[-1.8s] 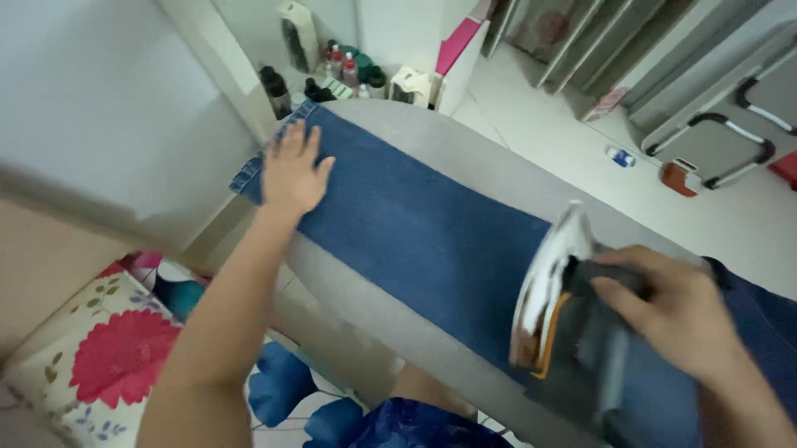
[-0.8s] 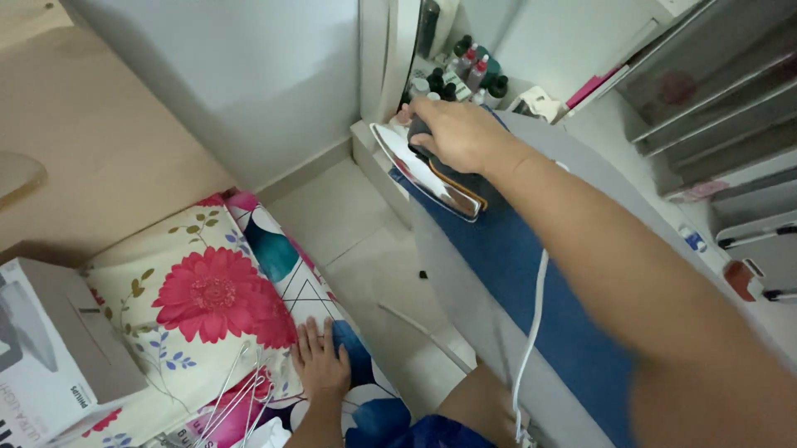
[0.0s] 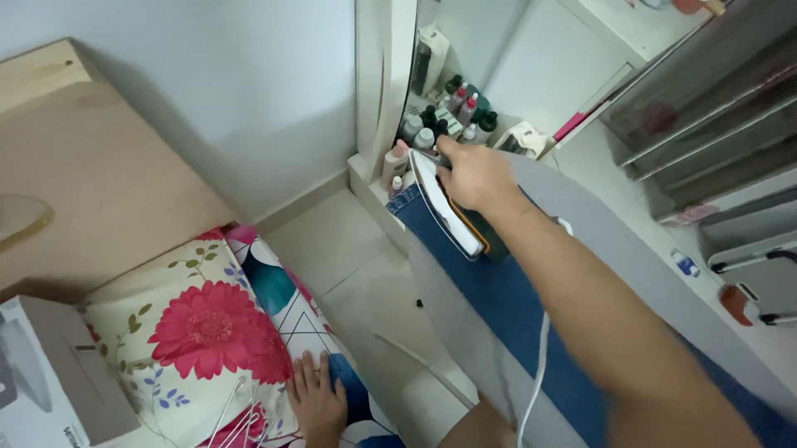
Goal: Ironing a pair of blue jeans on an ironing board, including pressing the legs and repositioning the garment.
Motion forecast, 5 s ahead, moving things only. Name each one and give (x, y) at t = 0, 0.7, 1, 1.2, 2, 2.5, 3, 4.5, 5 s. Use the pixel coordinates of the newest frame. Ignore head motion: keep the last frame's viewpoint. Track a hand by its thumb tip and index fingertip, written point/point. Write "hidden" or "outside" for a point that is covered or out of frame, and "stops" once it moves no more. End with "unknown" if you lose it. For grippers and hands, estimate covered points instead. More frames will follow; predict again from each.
grey and white steam iron: (458, 209) (469, 202) (479, 190) (489, 200) (544, 233) (531, 218) (498, 231) (471, 199) (505, 202)
right hand: (439, 165)/(446, 150) (456, 156)/(465, 142) (471, 147)/(476, 137) (491, 153)/(492, 144) (531, 183)/(547, 170) (520, 176)/(531, 163) (478, 228)/(487, 200) (435, 178)/(444, 186) (481, 191)/(490, 200)

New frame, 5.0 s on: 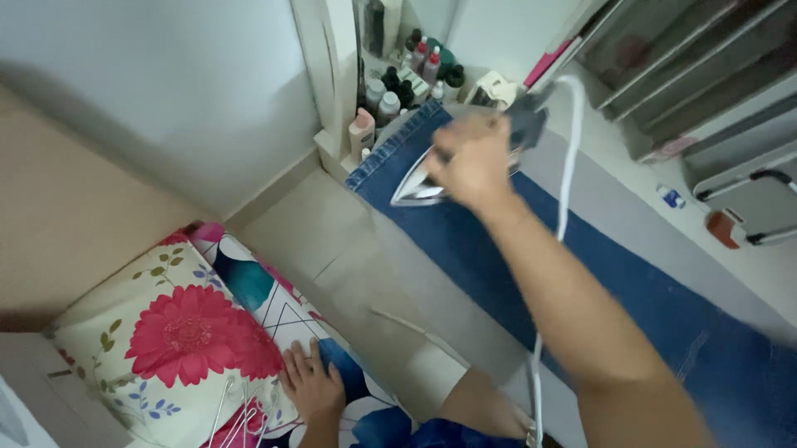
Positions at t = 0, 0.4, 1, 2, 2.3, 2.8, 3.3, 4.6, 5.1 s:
grey and white steam iron: (467, 159) (466, 190) (535, 195) (582, 250) (608, 259) (630, 291) (680, 307) (706, 376) (677, 411)
left hand: (333, 359)/(310, 337) (335, 361)/(311, 339) (333, 360)/(310, 338) (331, 359)/(308, 339) (330, 358)/(308, 338) (327, 360)/(303, 340) (328, 358)/(304, 340) (359, 358)/(353, 344) (602, 330)/(608, 297)
right hand: (440, 151)/(452, 160) (433, 186)/(443, 198) (508, 182)/(512, 196) (556, 260)/(569, 270) (584, 271)/(587, 277) (604, 313)/(614, 322) (653, 322)/(663, 335) (690, 392)/(691, 402) (640, 433)/(649, 438)

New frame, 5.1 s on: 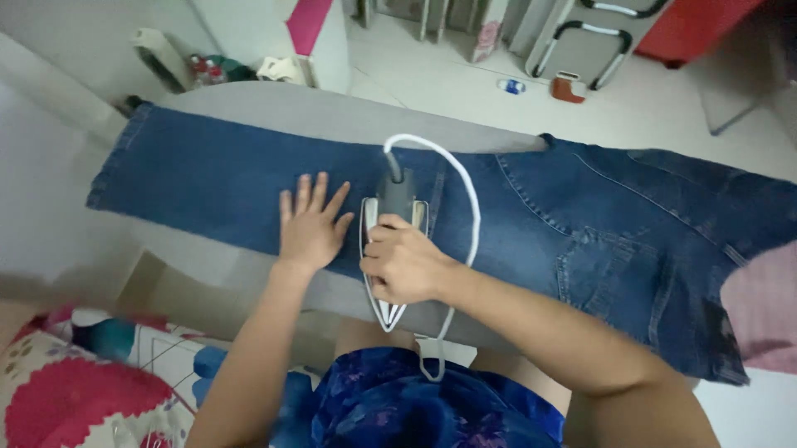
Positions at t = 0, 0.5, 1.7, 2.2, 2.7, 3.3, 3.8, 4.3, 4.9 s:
grey and white steam iron: (394, 243) (458, 182) (453, 223) (391, 232) (372, 230) (337, 255) (261, 244) (230, 232) (355, 265)
left hand: (350, 215)/(349, 188) (363, 227)/(344, 187) (311, 285)/(308, 259) unknown
right hand: (372, 274)/(381, 274) (445, 204)/(455, 208) (441, 247)/(457, 258) (364, 248)/(379, 255) (364, 272)/(365, 241) (323, 248)/(334, 223) (239, 232)/(258, 205) (197, 215)/(214, 197) (359, 238)/(357, 233)

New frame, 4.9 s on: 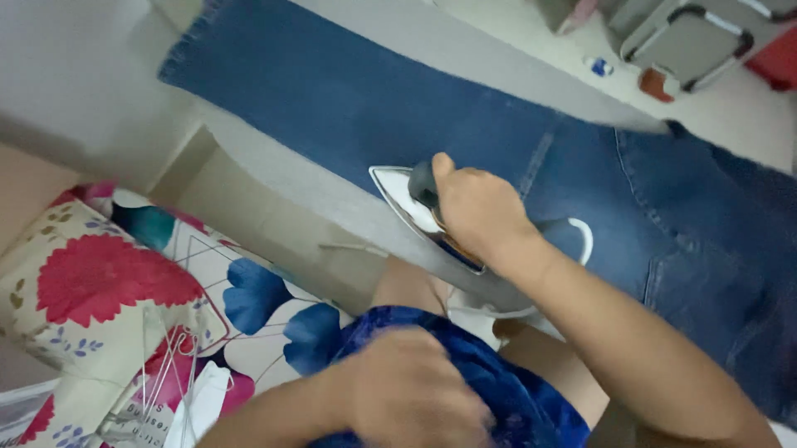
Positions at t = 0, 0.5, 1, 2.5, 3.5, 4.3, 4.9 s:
grey and white steam iron: (436, 214) (408, 182) (519, 187) (599, 286) (597, 272) (578, 231) (568, 190)
right hand: (449, 186)/(446, 180) (395, 150)/(393, 149) (489, 166)/(501, 146) (570, 300)/(590, 285) (575, 266)/(605, 259) (606, 172)/(601, 181) (597, 124)/(591, 138)

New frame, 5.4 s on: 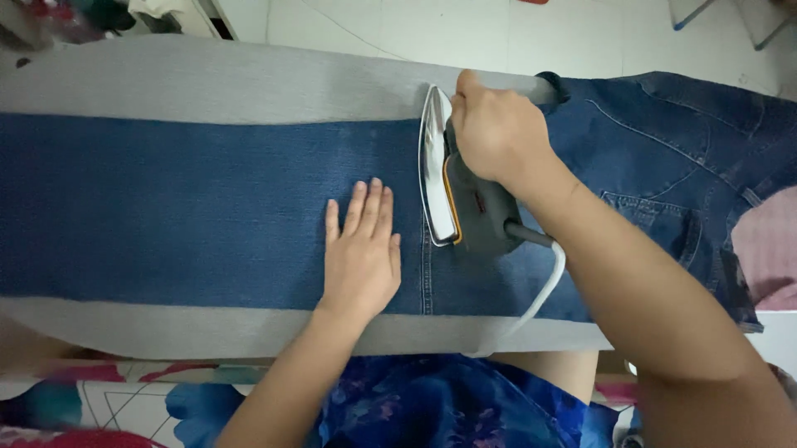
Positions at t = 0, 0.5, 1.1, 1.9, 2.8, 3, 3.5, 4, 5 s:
grey and white steam iron: (463, 184) (455, 218) (473, 240) (518, 226) (553, 302) (573, 351) (570, 326) (570, 300) (534, 257)
left hand: (397, 235)/(391, 189) (384, 230)/(384, 189) (395, 233)/(382, 193) (455, 198)/(454, 155) (468, 214)/(473, 169) (482, 221)/(493, 181) (518, 243)/(526, 199) (511, 236)/(517, 190) (468, 188)/(468, 146)
right hand: (461, 100)/(469, 106) (459, 148)/(464, 148) (476, 163)/(473, 166) (513, 146)/(520, 147) (551, 236)/(554, 229) (581, 291)/(579, 278) (578, 268)/(582, 263) (577, 241)/(580, 245) (531, 205)/(535, 183)

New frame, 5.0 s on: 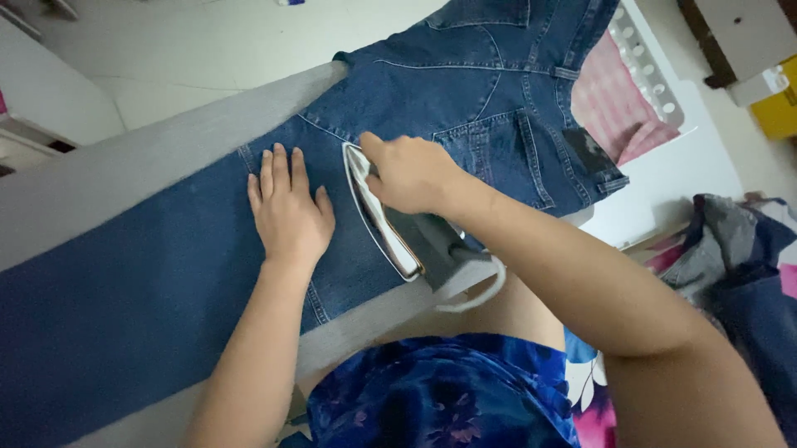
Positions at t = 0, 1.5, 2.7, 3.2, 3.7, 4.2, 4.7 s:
grey and white steam iron: (405, 221) (396, 201) (481, 199) (479, 190) (465, 207) (501, 188) (530, 200)
left hand: (320, 190)/(297, 154) (341, 194)/(328, 158) (402, 240)/(394, 186) stops
right hand: (373, 179)/(373, 156) (392, 142)/(402, 131) (469, 145)/(479, 136) (467, 135)/(478, 133) (447, 156)/(460, 148) (486, 136)/(496, 129) (519, 151)/(524, 142)

